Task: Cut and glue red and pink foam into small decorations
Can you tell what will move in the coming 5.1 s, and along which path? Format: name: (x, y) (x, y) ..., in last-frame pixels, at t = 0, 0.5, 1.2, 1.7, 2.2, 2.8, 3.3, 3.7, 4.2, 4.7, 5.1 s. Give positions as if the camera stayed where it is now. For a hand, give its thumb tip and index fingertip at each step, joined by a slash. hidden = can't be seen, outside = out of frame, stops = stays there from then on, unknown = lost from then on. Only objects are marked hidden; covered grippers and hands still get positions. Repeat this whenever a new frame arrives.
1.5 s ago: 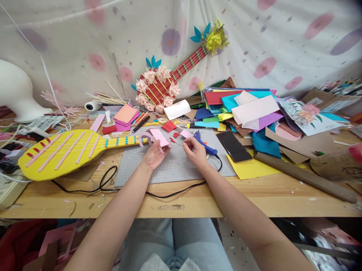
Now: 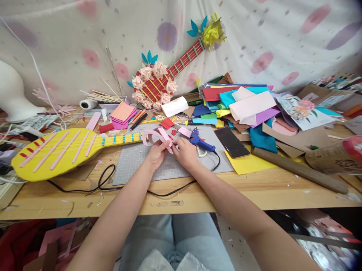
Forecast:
folded pink foam box piece: (162, 137) (158, 135) (173, 133) (170, 142) (167, 146) (165, 142) (166, 142) (166, 142) (165, 143) (165, 138) (165, 136)
blue hot glue gun: (201, 142) (201, 142) (201, 142) (201, 142) (201, 142) (201, 142) (198, 140) (197, 139) (219, 128) (211, 130) (211, 131)
left hand: (170, 141)/(169, 138) (168, 138)/(166, 138) (168, 142)/(163, 130) (162, 133)/(168, 133) (162, 130)/(177, 125) (156, 138)/(147, 124) (154, 138)/(150, 141) (152, 145)/(149, 152) (173, 159)/(155, 136) (153, 146)/(147, 132) (166, 150)/(150, 132)
right hand: (173, 145)/(172, 145) (175, 143)/(177, 141) (175, 147)/(184, 127) (184, 146)/(183, 126) (175, 149)/(176, 139) (167, 156)/(174, 142) (194, 149)/(198, 136) (197, 145)/(199, 138) (211, 133)/(212, 130) (207, 134)/(210, 132) (206, 136)/(216, 127)

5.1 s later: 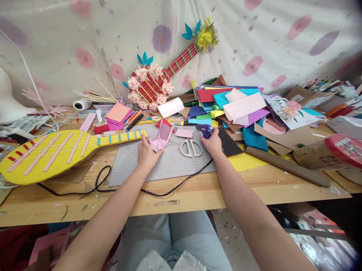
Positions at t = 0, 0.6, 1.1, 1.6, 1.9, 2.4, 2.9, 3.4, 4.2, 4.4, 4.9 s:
folded pink foam box piece: (162, 137) (161, 139) (162, 140) (161, 142) (160, 143) (158, 144) (158, 143) (160, 138) (154, 134) (154, 133) (157, 136)
small flat pink foam rectangle: (184, 133) (183, 134) (182, 130) (160, 135) (159, 139) (157, 140) (157, 140) (168, 114) (184, 130) stops
left hand: (163, 150)/(147, 133) (157, 150)/(145, 135) (157, 151)/(146, 133) (158, 152)/(148, 133) (159, 152)/(148, 133) (159, 153)/(149, 133) (158, 153)/(149, 134) (158, 151)/(145, 133) (154, 145)/(139, 135) (155, 145)/(140, 136) (155, 148)/(143, 136)
right hand: (201, 136)/(211, 127) (185, 138)/(188, 124) (185, 136)/(186, 123) (167, 136)/(163, 132) (165, 139)/(161, 138) (163, 139)/(161, 138) (163, 141)/(160, 139) (169, 122)/(170, 110) (172, 142)/(171, 140) (173, 142)/(173, 140) (170, 144)/(169, 138)

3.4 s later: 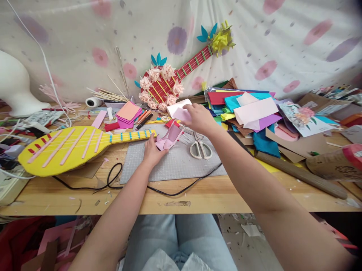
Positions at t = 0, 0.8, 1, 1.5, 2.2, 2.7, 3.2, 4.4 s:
folded pink foam box piece: (169, 138) (163, 133) (164, 133) (166, 135) (168, 135) (169, 131) (170, 132) (171, 134)
small flat pink foam rectangle: (182, 114) (195, 131) stops
left hand: (167, 150)/(156, 132) (164, 145)/(149, 134) (165, 145)/(150, 135) (165, 147)/(153, 135) (159, 141)/(158, 144) (176, 136)/(173, 132) (173, 138)/(173, 140) (177, 139)/(178, 139)
right hand: (181, 123)/(183, 110) (181, 142)/(180, 140) (183, 143)/(181, 141) (181, 144)/(180, 139) (178, 147)/(180, 142) (182, 141)/(181, 138) (180, 144)/(178, 141) (180, 140)/(180, 141)

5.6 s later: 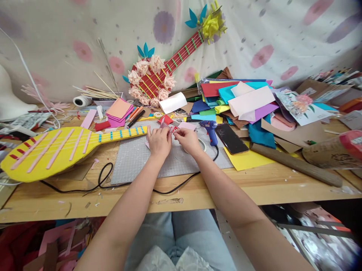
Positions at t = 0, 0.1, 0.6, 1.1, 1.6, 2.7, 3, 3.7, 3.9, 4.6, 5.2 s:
folded pink foam box piece: (162, 129) (162, 129) (162, 129) (161, 128) (162, 129) (161, 127) (161, 126) (159, 124) (159, 124) (157, 123) (155, 129)
thin pink foam strip: (171, 132) (171, 132) (172, 131) (172, 130) (172, 131) (170, 130) (170, 129) (168, 126) stops
left hand: (171, 133)/(170, 132) (171, 133)/(171, 133) (172, 132)/(171, 134) (172, 132)/(171, 134) (171, 133)/(172, 135) (170, 132)/(170, 134) (168, 133)/(169, 135) (167, 129)/(167, 131) stops
right hand: (175, 134)/(173, 135) (175, 134)/(173, 135) (174, 134)/(174, 136) (176, 134)/(175, 135) (175, 135)/(175, 136) (173, 134)/(171, 135) (169, 134)/(172, 135) (171, 131)/(171, 131) (170, 128)/(170, 131) (167, 130)/(166, 132) (171, 130)/(171, 132)

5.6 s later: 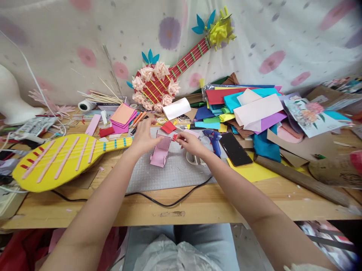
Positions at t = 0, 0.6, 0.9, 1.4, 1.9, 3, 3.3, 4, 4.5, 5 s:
left hand: (163, 138)/(159, 125) (166, 141)/(164, 132) (165, 142)/(164, 134) (164, 141)/(159, 132) (165, 142)/(161, 133) (164, 141)/(158, 133) (165, 141)/(160, 133) (166, 141)/(159, 132) (162, 137)/(157, 132) (161, 134)/(157, 137)

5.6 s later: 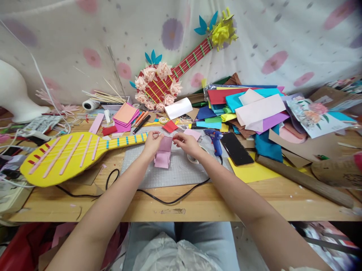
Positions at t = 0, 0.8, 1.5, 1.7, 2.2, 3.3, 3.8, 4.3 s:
left hand: (165, 134)/(160, 133) (168, 141)/(159, 133) (170, 142)/(161, 134) (170, 142)/(160, 134) (168, 140)/(159, 132) stops

